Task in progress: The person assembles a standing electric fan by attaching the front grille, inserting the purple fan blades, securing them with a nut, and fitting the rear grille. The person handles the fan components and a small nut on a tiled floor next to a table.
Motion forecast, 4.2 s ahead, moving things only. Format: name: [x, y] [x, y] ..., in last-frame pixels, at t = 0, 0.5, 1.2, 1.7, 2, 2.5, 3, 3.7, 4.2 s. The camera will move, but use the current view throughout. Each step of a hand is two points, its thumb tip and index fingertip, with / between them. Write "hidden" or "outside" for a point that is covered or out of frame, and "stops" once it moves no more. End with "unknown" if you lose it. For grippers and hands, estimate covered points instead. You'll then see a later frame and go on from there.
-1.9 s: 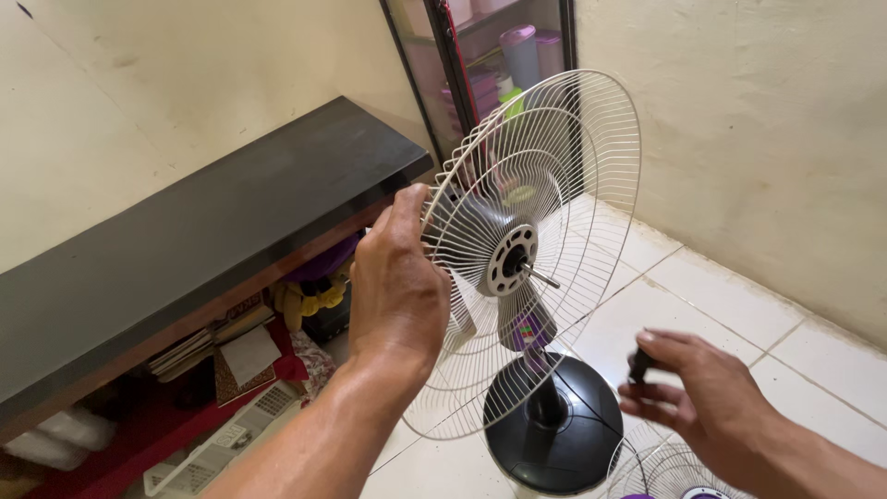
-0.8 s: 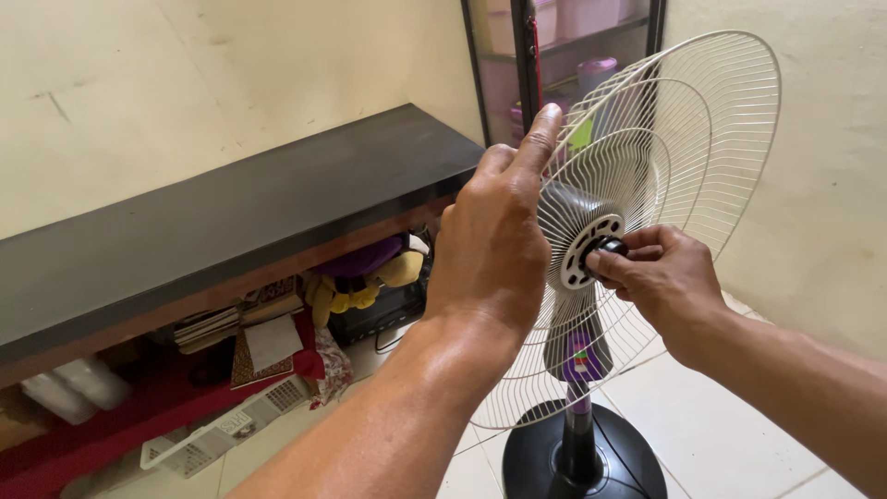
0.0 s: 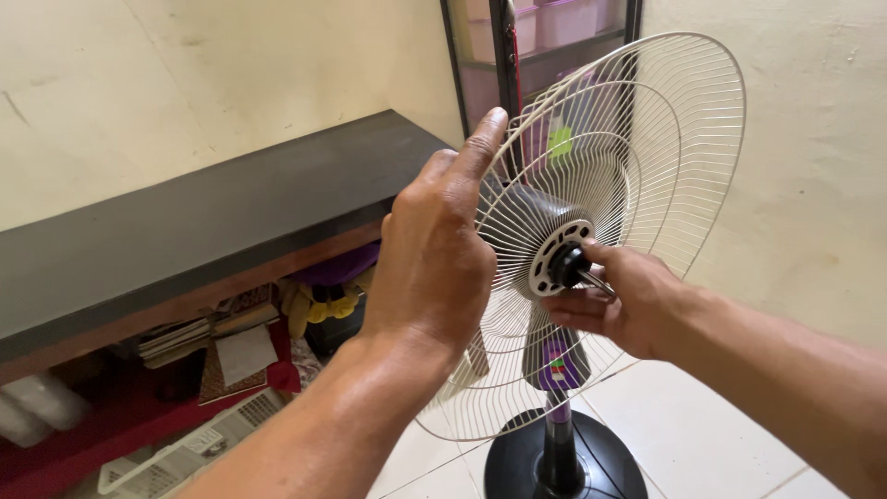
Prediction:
standing fan with white wire rear grille: [563, 243] [556, 250] [566, 255] [554, 252] [549, 253] [542, 280] [530, 280] [571, 268] [572, 284]
black grille lock nut: [570, 265] [567, 268] [581, 266] [569, 264] [568, 264] [570, 299] [575, 302] [608, 315] [588, 326]
left hand: [438, 205]/[491, 114] [441, 192]/[503, 104] [451, 199]/[509, 110] [443, 193]/[498, 108] [441, 199]/[494, 114] [461, 258]/[472, 231] [417, 320]/[448, 277] [440, 319]/[478, 268] [443, 344]/[454, 298]
right hand: [592, 245]/[566, 264] [580, 250]/[555, 280] [570, 260]/[581, 262] [580, 231]/[571, 256] [575, 254]/[601, 260] [591, 285]/[573, 289] [599, 307]/[579, 312] [593, 324]/[623, 322] [598, 319]/[589, 330]

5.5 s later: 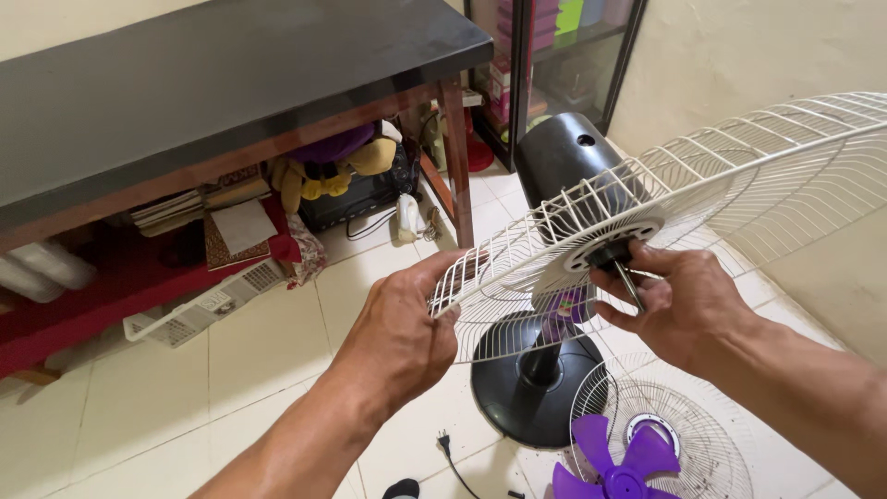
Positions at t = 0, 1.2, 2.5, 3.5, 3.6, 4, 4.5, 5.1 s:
black grille lock nut: [610, 255] [621, 261] [615, 262] [642, 274] stops
left hand: [448, 310]/[476, 256] [430, 318]/[484, 265] [438, 341]/[448, 312] [447, 441]/[354, 408] [477, 494]/[384, 462] outside/[486, 496] outside [575, 498]/[544, 460]
right hand: [635, 253]/[618, 246] [616, 262]/[620, 259] [609, 269]/[636, 261] [735, 380]/[743, 374] [777, 436]/[774, 426] outside outside outside

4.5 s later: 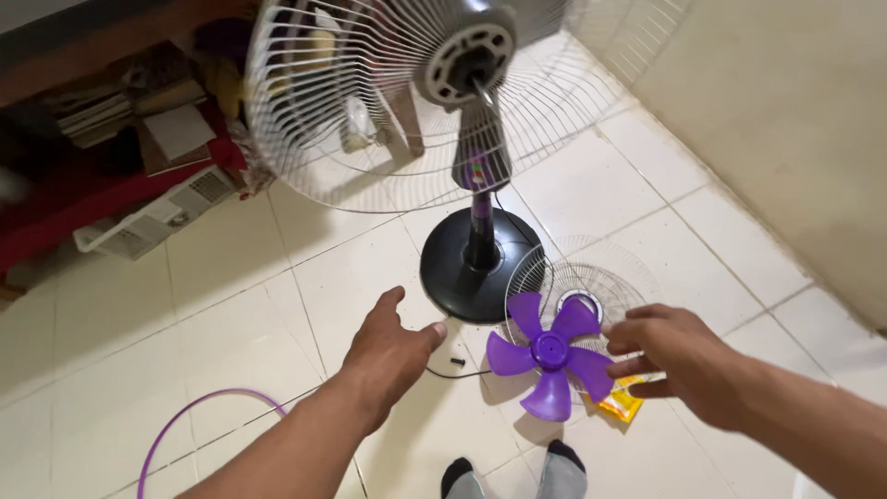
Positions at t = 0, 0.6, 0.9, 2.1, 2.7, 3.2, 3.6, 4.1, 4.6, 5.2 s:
standing fan with white wire rear grille: [468, 44] [468, 44] [468, 44] [468, 44] [468, 44] [463, 23] [464, 30] [469, 41] stops
purple five-blade fan propeller: [550, 351] [550, 351] [551, 363] [591, 215] [548, 177] [526, 179] [517, 163] [522, 138] [524, 136] [515, 104]
left hand: [440, 330]/[395, 290] [484, 335]/[464, 311] [473, 336]/[458, 317] [344, 245]/[327, 230] [251, 154]/[233, 140] [264, 105]/[221, 83] [283, 70]/[241, 18] [281, 57]/[269, 22] [262, 48]/[271, 15] [253, 69]/[270, 26]
right hand: [611, 328]/[619, 324] [554, 340]/[568, 347] [535, 349]/[567, 358] [569, 231]/[609, 207] [536, 201]/[561, 168] [598, 124]/[520, 161] [539, 127]/[492, 164] [554, 128]/[480, 172] [545, 133]/[477, 162] [517, 126]/[464, 139]

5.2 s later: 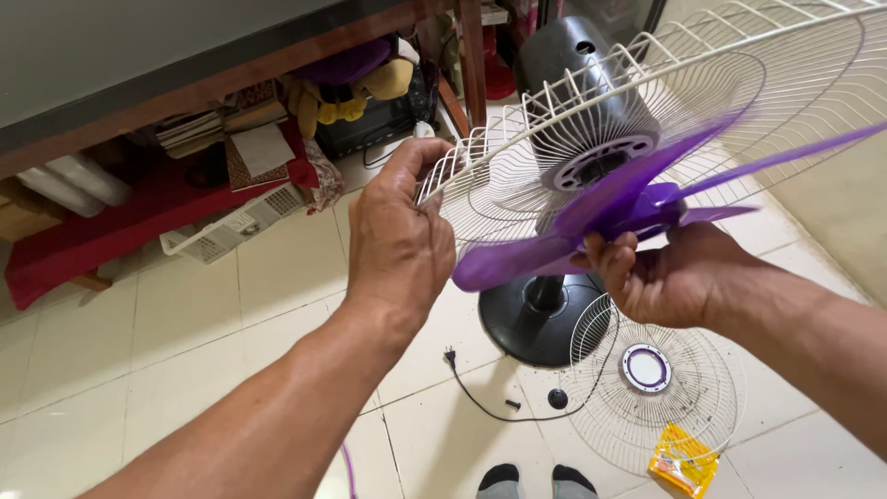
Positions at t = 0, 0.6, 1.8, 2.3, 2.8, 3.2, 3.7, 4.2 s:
standing fan with white wire rear grille: [601, 144] [599, 145] [626, 140] [611, 140] [613, 134] [603, 130] [606, 129] [604, 136]
purple five-blade fan propeller: [642, 212] [637, 200] [657, 199] [651, 191] [663, 201] [665, 220] [667, 218] [658, 222]
left hand: [433, 194]/[454, 160] [440, 216]/[469, 165] [477, 223]/[504, 165] [486, 234]/[509, 163] [480, 202]/[508, 152] [477, 191]/[503, 149] [477, 200]/[507, 132] [476, 218]/[504, 155]
right hand: [635, 227]/[586, 238] [648, 214]/[607, 213] [616, 229]/[694, 180] [632, 205]/[674, 175] [616, 238]/[698, 188] [616, 251]/[698, 198] [616, 252]/[696, 197] [601, 258]/[695, 199]

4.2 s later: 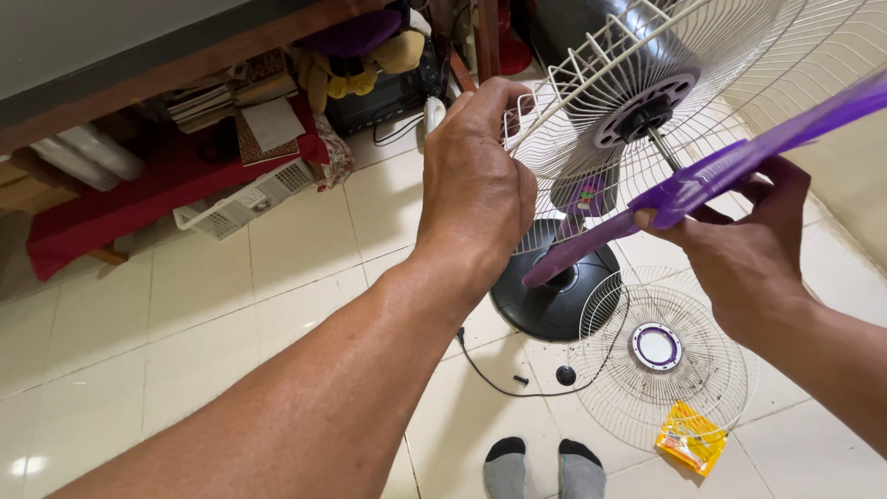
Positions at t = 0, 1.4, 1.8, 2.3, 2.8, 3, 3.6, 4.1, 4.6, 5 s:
standing fan with white wire rear grille: [640, 94] [660, 75] [562, 253] stops
purple five-blade fan propeller: [696, 187] [672, 141] stops
left hand: [510, 169]/[546, 97] [484, 169]/[512, 92] [439, 271]/[425, 209] [444, 392]/[441, 338] [525, 399]/[523, 368] [529, 387]/[524, 362] [525, 393]/[522, 375] [480, 372]/[472, 361] [443, 363]/[426, 350] [411, 397]/[391, 385]
right hand: [636, 221]/[743, 159] [686, 238]/[765, 194] [743, 315]/[776, 286] [723, 429]/[734, 417] [665, 423]/[666, 413] [607, 398]/[608, 391] [567, 384]/[573, 386] [571, 391]/[575, 382] [523, 350]/[527, 322] [525, 335]/[532, 315]

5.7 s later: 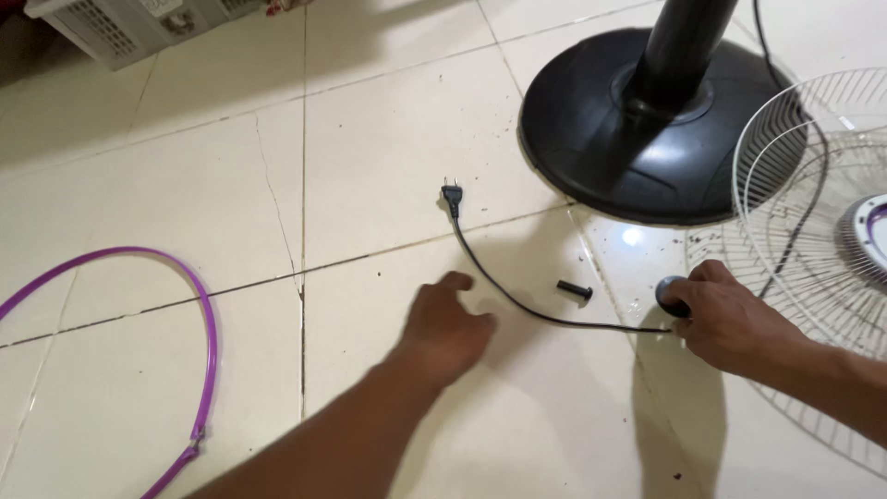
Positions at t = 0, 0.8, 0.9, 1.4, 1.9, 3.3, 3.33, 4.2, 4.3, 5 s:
left hand: [485, 324]/[466, 286] [678, 23]/[583, 29] unknown

